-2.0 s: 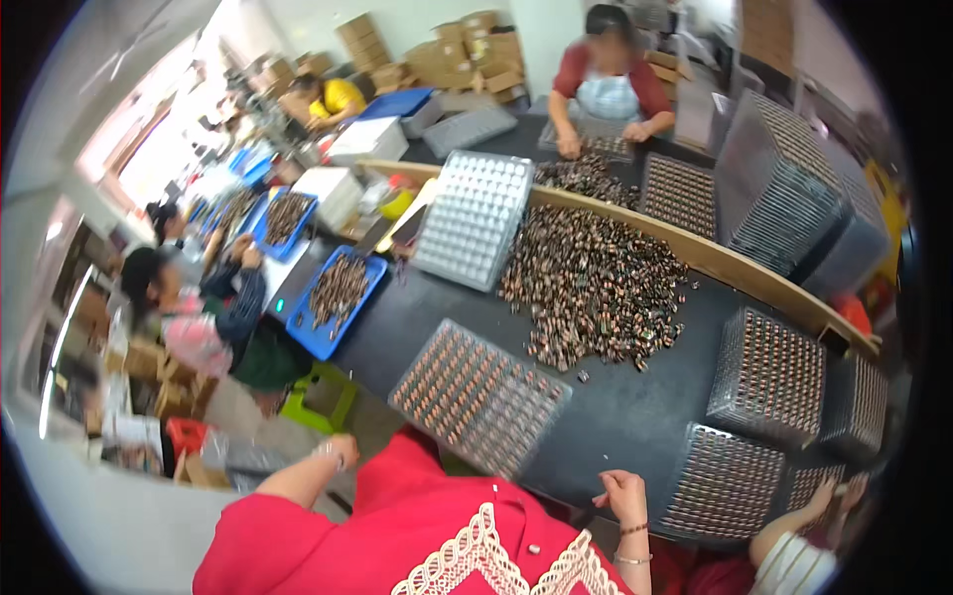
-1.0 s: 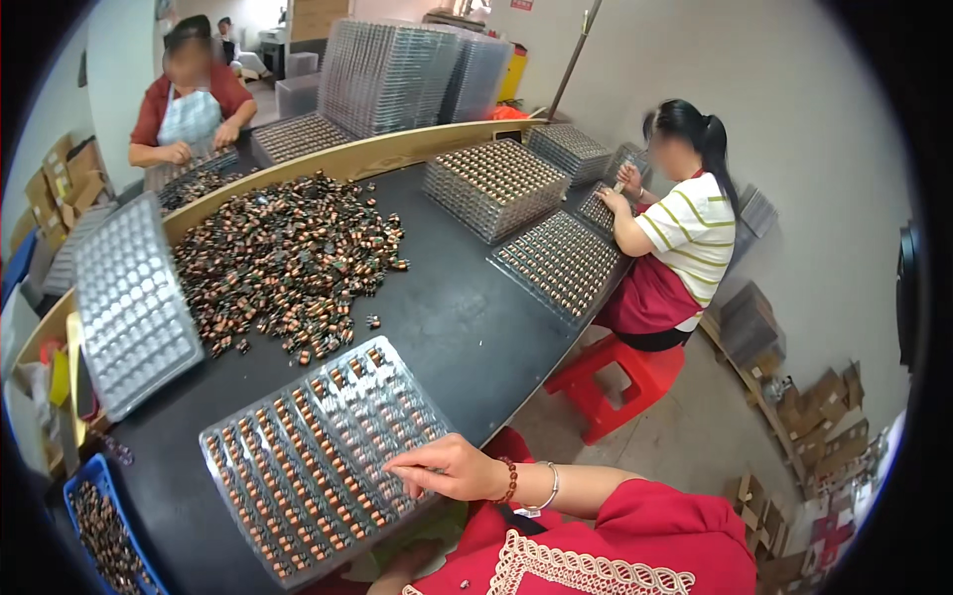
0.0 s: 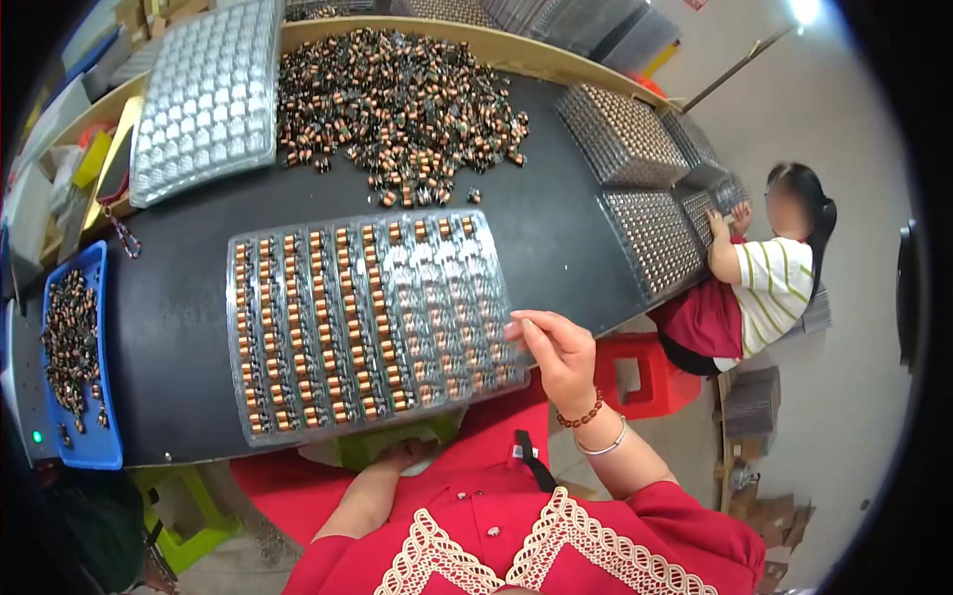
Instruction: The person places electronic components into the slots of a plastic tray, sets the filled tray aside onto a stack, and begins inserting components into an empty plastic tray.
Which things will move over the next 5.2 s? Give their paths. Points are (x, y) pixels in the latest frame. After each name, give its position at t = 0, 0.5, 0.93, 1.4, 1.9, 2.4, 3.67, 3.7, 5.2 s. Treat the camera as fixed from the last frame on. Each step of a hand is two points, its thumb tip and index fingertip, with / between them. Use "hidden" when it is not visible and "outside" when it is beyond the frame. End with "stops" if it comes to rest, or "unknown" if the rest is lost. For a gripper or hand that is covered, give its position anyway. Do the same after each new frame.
small copper coil component: (474, 196) (474, 196) (460, 188) (498, 226) (517, 243) (522, 277) (527, 280) (531, 281) (474, 244)
small copper coil component: hidden hidden hidden (379, 198) (360, 191) (342, 158) (374, 233) (390, 232) hidden
left hand: (449, 420)/(442, 396) (399, 467)/(396, 440) (362, 448)/(352, 425) (379, 197)/(367, 191) (361, 202)/(351, 186) (343, 161)/(339, 147) (371, 233)/(370, 221) (379, 238)/(376, 225) (323, 219)/(323, 210)
right hand: (527, 327)/(513, 314) (508, 220)/(504, 200) (466, 195)/(458, 186) (502, 227)/(502, 220) (510, 252)/(512, 239) (520, 276)/(523, 267) (528, 275)/(530, 269) (528, 278)/(531, 273) (486, 251)/(488, 235)

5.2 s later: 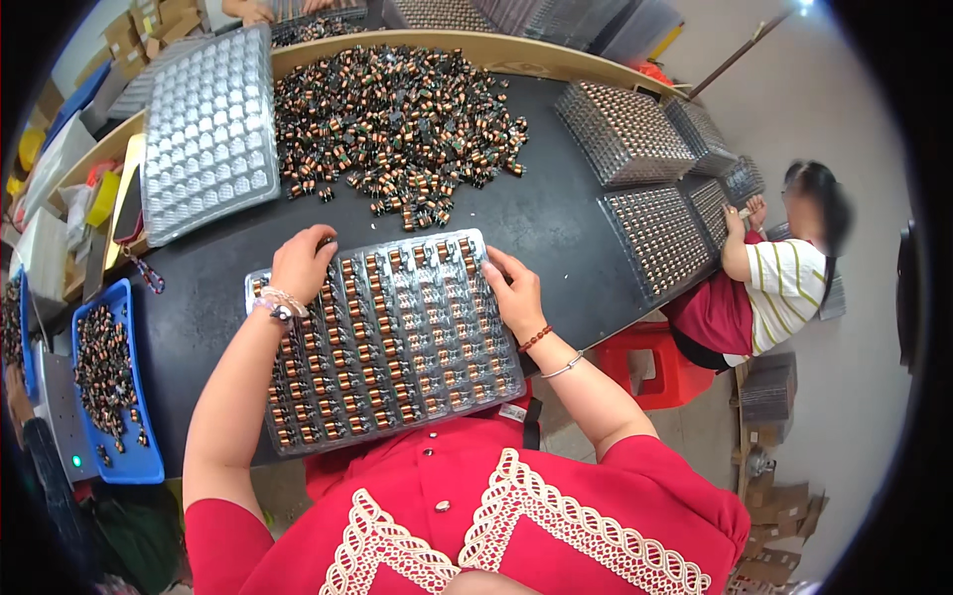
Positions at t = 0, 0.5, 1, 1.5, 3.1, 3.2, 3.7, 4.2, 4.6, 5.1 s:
small copper coil component: (331, 239) (337, 239) (398, 274) (400, 278) (395, 279) (395, 279) (395, 279) hidden hidden hidden
small copper coil component: hidden (518, 170) (518, 170) (522, 179) (460, 261) (457, 263) (455, 256) (455, 256) hidden hidden
small copper coil component: hidden hidden hidden hidden (371, 210) (379, 201) (372, 198) (406, 241) hidden hidden
small copper coil component: hidden hidden hidden hidden hidden hidden hidden (479, 167) (469, 192) (484, 182)
left hand: (332, 247)/(331, 237) (341, 252)/(332, 230) (396, 287)/(395, 269) (398, 289)/(398, 274) (373, 220)/(370, 204) (376, 207)/(368, 196) (366, 197)/(374, 201) (401, 251)/(397, 242) (419, 282)/(413, 275) (433, 201)/(434, 177)
right hand: (486, 266)/(488, 249) (500, 248)/(499, 234) (504, 189)/(515, 163) (514, 185)/(519, 172) (456, 277)/(453, 259) (452, 279)/(448, 260) (460, 256)/(459, 248) (479, 172)/(478, 168) (477, 205)/(478, 181) (497, 188)/(493, 175)

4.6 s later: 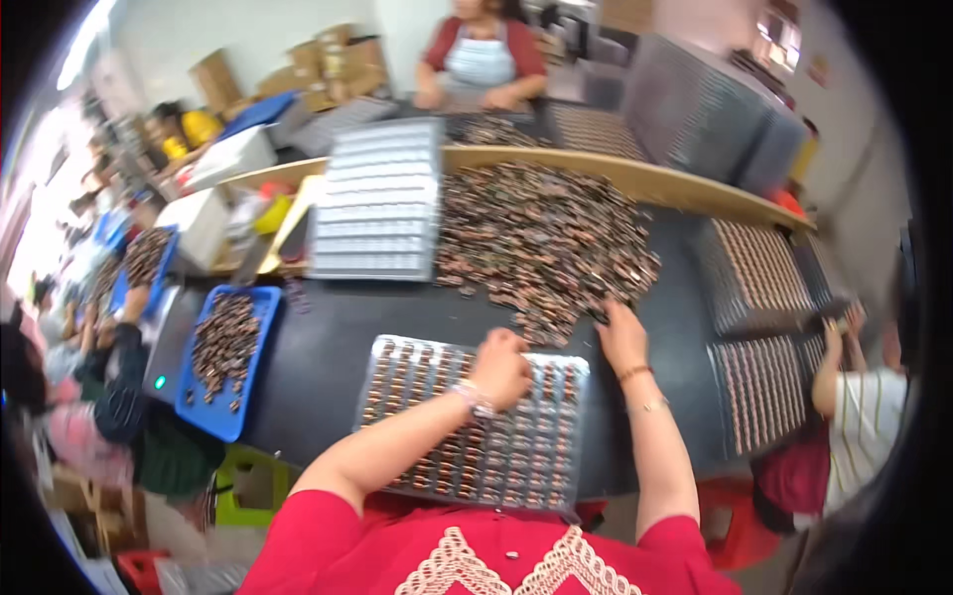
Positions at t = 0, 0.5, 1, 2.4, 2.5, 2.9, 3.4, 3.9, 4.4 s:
small copper coil component: (600, 312) (616, 305) (619, 322) (615, 323) (613, 322) (611, 331) (608, 327) (599, 323) (598, 323)
small copper coil component: hidden hidden hidden hidden hidden (542, 296) (519, 312) (534, 331) (534, 356)
left hand: (530, 380)/(527, 373) (565, 313)/(572, 291) (572, 313)/(572, 299) (538, 313)/(546, 301) (538, 310)/(551, 292) (535, 303)/(542, 290) (522, 324)/(525, 301) (544, 344)/(539, 327) (538, 361)/(529, 353)
right hand: (604, 325)/(611, 303) (626, 314)/(626, 301) (626, 331)/(625, 321) (617, 333)/(619, 331) (617, 332)/(620, 330) (613, 334)/(616, 330) (612, 327)/(614, 325) (601, 327)/(603, 325) (600, 326)/(602, 324)

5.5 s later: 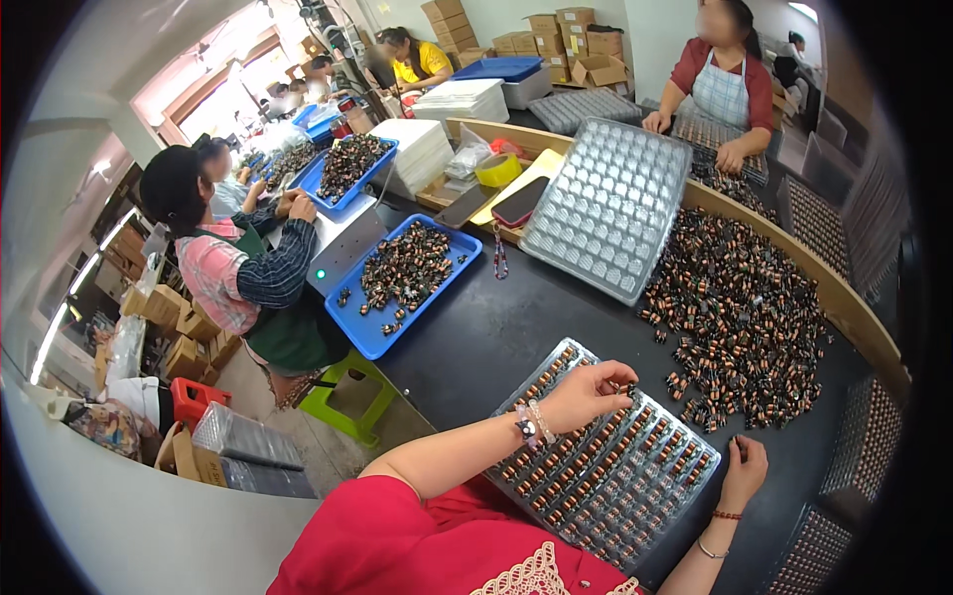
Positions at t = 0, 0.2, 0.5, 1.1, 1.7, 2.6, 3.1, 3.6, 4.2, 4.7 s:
small copper coil component: (736, 440) (737, 440) (757, 436) (691, 477) (676, 474) (702, 477) (678, 497) (669, 511) (680, 504) (681, 484)
small copper coil component: (628, 390) (621, 390) (616, 394) (624, 399) (626, 396) (632, 410) (614, 415) (636, 447) (635, 450) hidden
left hand: (628, 403)/(634, 381) (623, 404)/(629, 383) (615, 407)/(622, 384) (624, 411)/(630, 390) (627, 407)/(634, 387) (627, 417)/(636, 398) (609, 427)/(616, 406) (628, 454)/(640, 442) (667, 368)/(675, 352) (658, 374)/(661, 366)
right hand: (737, 445)/(742, 443) (738, 444)/(743, 442) (751, 442)/(759, 434) (685, 485)/(692, 474) (671, 481)/(679, 469) (695, 483)/(701, 472) (675, 510)/(686, 499) (666, 523)/(675, 514) (677, 514)/(687, 505) (678, 497)/(690, 486)

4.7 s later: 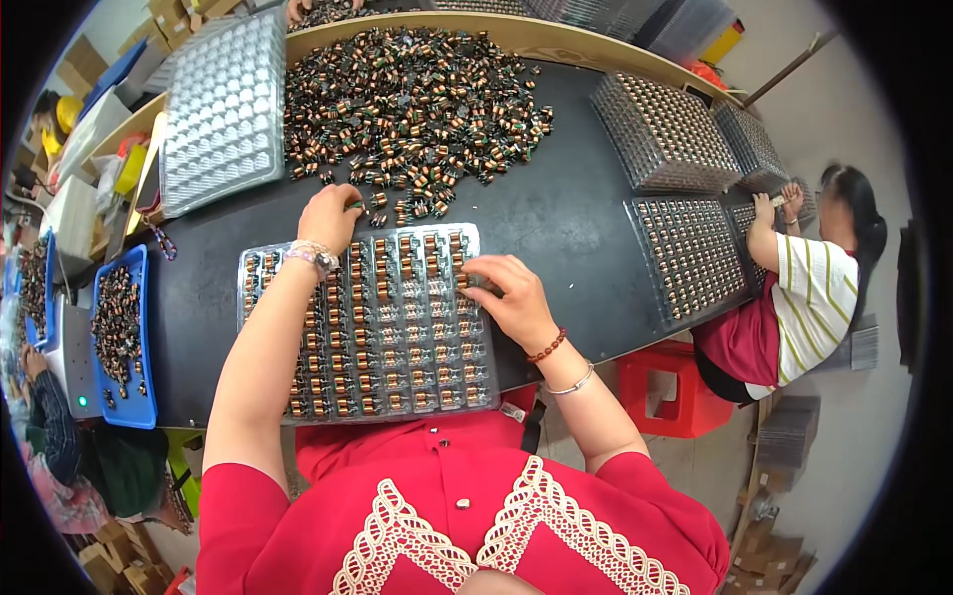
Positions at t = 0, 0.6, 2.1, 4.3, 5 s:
small copper coil component: hidden hidden (395, 184) (437, 279) hidden
small copper coil component: hidden hidden hidden (458, 277) (461, 302)
left hand: (357, 210)/(355, 201) (352, 220)/(348, 213) (392, 202)/(397, 192) (432, 292)/(432, 284) (372, 197)/(374, 174)
right hand: (471, 290)/(470, 273) (489, 210)/(490, 192) (453, 260)/(455, 247) (465, 280)/(463, 268) (468, 312)/(468, 294)

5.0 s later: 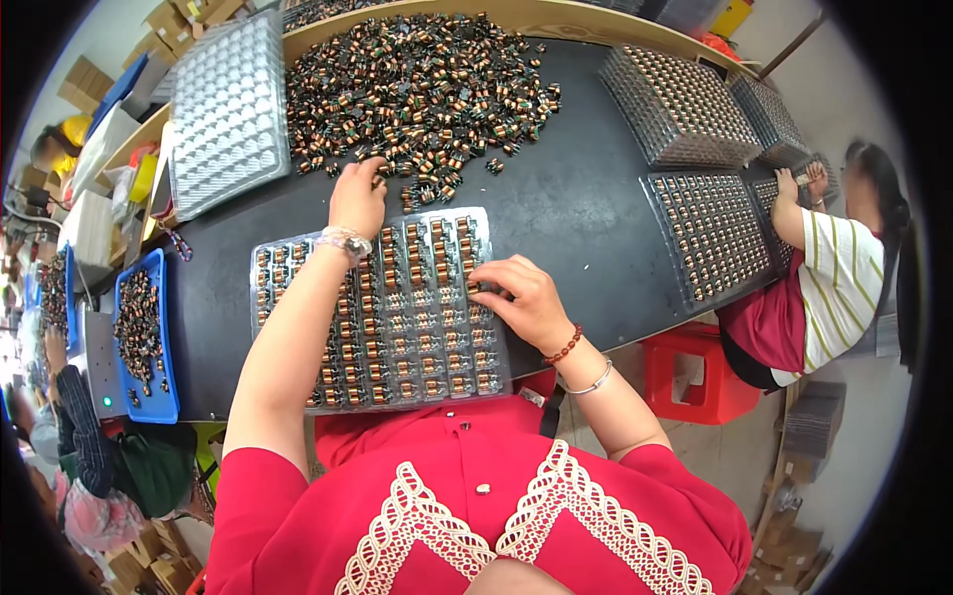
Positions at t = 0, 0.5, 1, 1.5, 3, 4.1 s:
small copper coil component: (381, 173) (376, 174) (381, 255) (374, 295) hidden hidden
small copper coil component: hidden hidden (507, 179) (489, 213) (471, 261) (452, 291)
small copper coil component: hidden hidden hidden hidden (392, 245) (426, 302)
left hand: (380, 185)/(380, 163) (379, 180)/(371, 179) (376, 262)/(374, 252) (375, 297)/(369, 286) (383, 252)/(383, 239) (424, 312)/(422, 305)
right hand: (480, 297)/(478, 279) (481, 289)/(484, 279) (519, 189)/(511, 172) (498, 218)/(491, 204) (479, 275)/(476, 258) (463, 309)/(461, 295)

